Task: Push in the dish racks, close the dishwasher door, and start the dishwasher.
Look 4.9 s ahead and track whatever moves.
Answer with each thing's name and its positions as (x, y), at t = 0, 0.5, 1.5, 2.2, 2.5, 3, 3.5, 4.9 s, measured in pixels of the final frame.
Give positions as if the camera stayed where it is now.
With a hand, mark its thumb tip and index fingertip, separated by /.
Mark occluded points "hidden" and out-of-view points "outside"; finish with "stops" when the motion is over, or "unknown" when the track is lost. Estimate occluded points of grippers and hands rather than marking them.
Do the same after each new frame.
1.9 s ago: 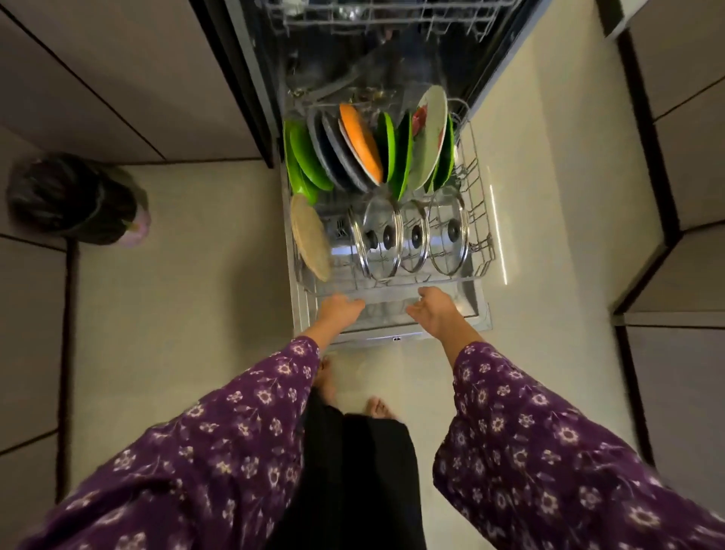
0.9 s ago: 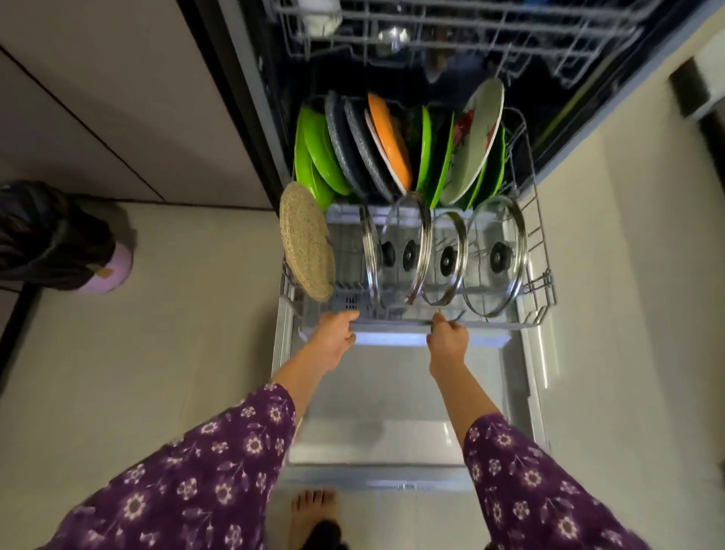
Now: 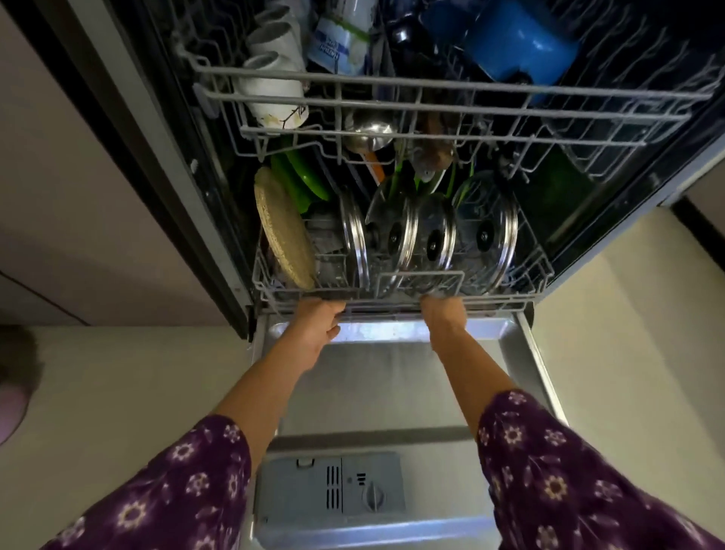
silver dishwasher door: (391, 437) (391, 437) (391, 437) (416, 453) (426, 482) (468, 416) (445, 224) (484, 151)
left hand: (343, 308)/(348, 305) (341, 283)/(345, 278) outside outside outside unknown
right hand: (426, 297)/(427, 300) (413, 274)/(417, 271) outside outside outside unknown

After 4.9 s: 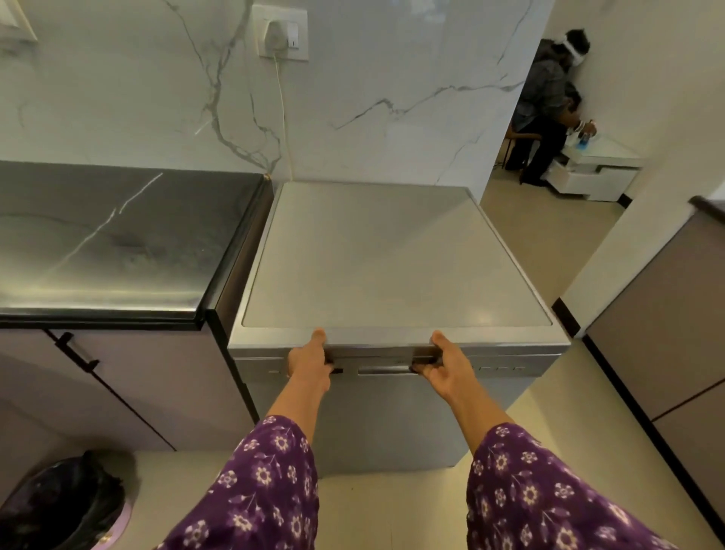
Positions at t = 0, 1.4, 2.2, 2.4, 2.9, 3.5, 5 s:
left hand: (325, 330)/(314, 344) (283, 244)/(268, 228) (283, 253)/(275, 227) (284, 252)/(277, 233) (281, 291)/(278, 276) (248, 380)/(266, 332) (230, 398)/(264, 340)
right hand: (426, 335)/(426, 342) (321, 124)/(314, 85) (302, 101)/(299, 57) (300, 136)/(304, 103) (344, 267)/(346, 243) (349, 430)/(338, 374) (271, 426)/(274, 373)

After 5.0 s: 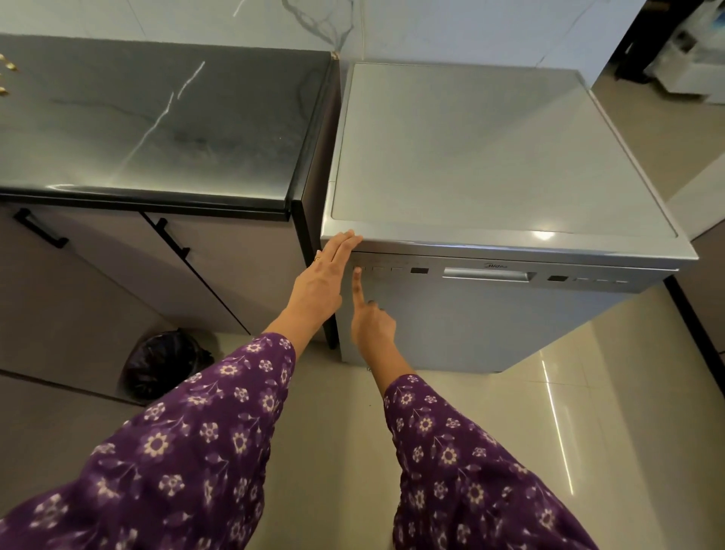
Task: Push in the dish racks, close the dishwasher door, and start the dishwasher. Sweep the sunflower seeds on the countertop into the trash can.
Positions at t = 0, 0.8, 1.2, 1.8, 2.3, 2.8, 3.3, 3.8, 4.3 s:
left hand: (326, 287)/(359, 233) (329, 278)/(357, 230) (335, 284)/(357, 232) (337, 281)/(359, 227) (336, 282)/(359, 228) (330, 286)/(360, 229) (336, 333)/(337, 287) (214, 316)/(197, 272) (1, 267)/outside
right hand: (357, 317)/(361, 269) (359, 319)/(361, 267) (349, 352)/(359, 296) (365, 401)/(372, 343) (370, 413)/(373, 356) (403, 449)/(407, 386) (458, 417)/(457, 385) (364, 334)/(366, 315) (154, 238)/(159, 221)

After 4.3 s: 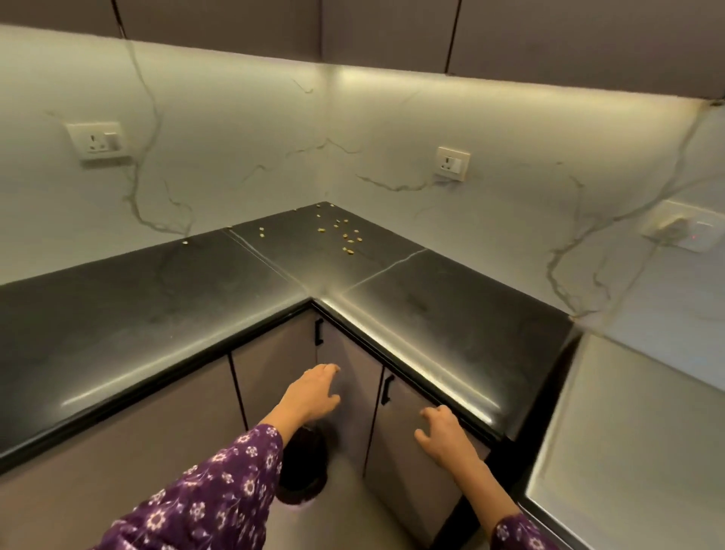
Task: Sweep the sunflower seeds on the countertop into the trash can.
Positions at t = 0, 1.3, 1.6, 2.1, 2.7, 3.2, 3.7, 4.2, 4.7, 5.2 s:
bunch of sunflower seeds: (343, 232) (343, 232) (343, 232) (335, 235) (320, 241) (315, 242) stops
left hand: (338, 394)/(338, 365) (287, 253)/(278, 243) (287, 250)/(279, 242) (288, 252)/(282, 249) (278, 237)/(276, 245) (276, 241)/(265, 238) stops
right hand: (417, 426)/(420, 410) (338, 247)/(355, 244) (323, 244)/(337, 239) (344, 234)/(358, 234) (347, 221)/(356, 222) (305, 227)/(301, 226) (319, 211)/(320, 209) (304, 221)/(300, 220) (317, 204)/(318, 204) (287, 208)/(286, 209)

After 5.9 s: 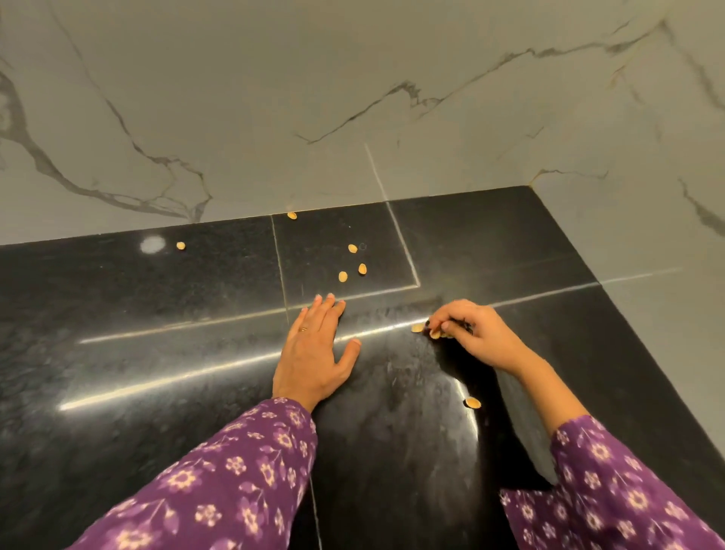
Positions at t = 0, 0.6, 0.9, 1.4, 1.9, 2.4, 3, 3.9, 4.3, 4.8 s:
bunch of sunflower seeds: (439, 333) (443, 332) (423, 330) (420, 327) (420, 327) (420, 327) (428, 352) (389, 336) (392, 462) outside
left hand: (356, 337)/(341, 299) (356, 338)/(339, 299) (353, 338)/(339, 299) (195, 243)/(166, 233) (295, 244)/(296, 225) (374, 283)/(377, 277) (426, 322)/(435, 318) (372, 331)/(384, 326) (377, 345)/(389, 338) (405, 516)/(426, 488)
right hand: (446, 325)/(432, 327) (464, 323)/(457, 324) (418, 349)/(428, 334) (378, 353)/(391, 339) (384, 355)/(402, 336) (390, 358)/(417, 334) (425, 378)/(449, 361) (393, 342)/(400, 335) (397, 474)/(389, 467) outside

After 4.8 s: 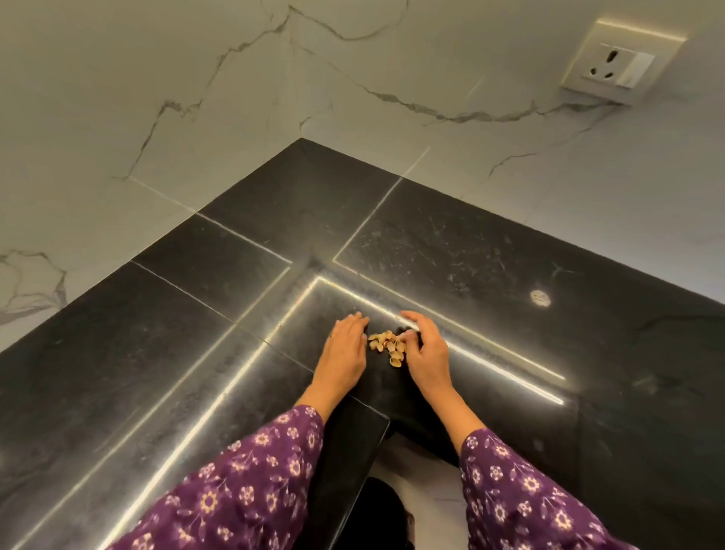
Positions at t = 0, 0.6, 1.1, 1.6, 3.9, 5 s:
small cluster of sunflower seeds: hidden hidden hidden hidden (420, 374) (406, 362)
left hand: (363, 333)/(364, 315) (385, 344)/(374, 322) (384, 344)/(371, 323) (371, 338)/(371, 323) (399, 426)/(404, 411) (393, 421)/(399, 396)
right hand: (410, 332)/(401, 316) (406, 338)/(406, 319) (376, 346)/(381, 347) (389, 330)/(394, 332) (407, 516)/(397, 520) (404, 367)/(406, 366)

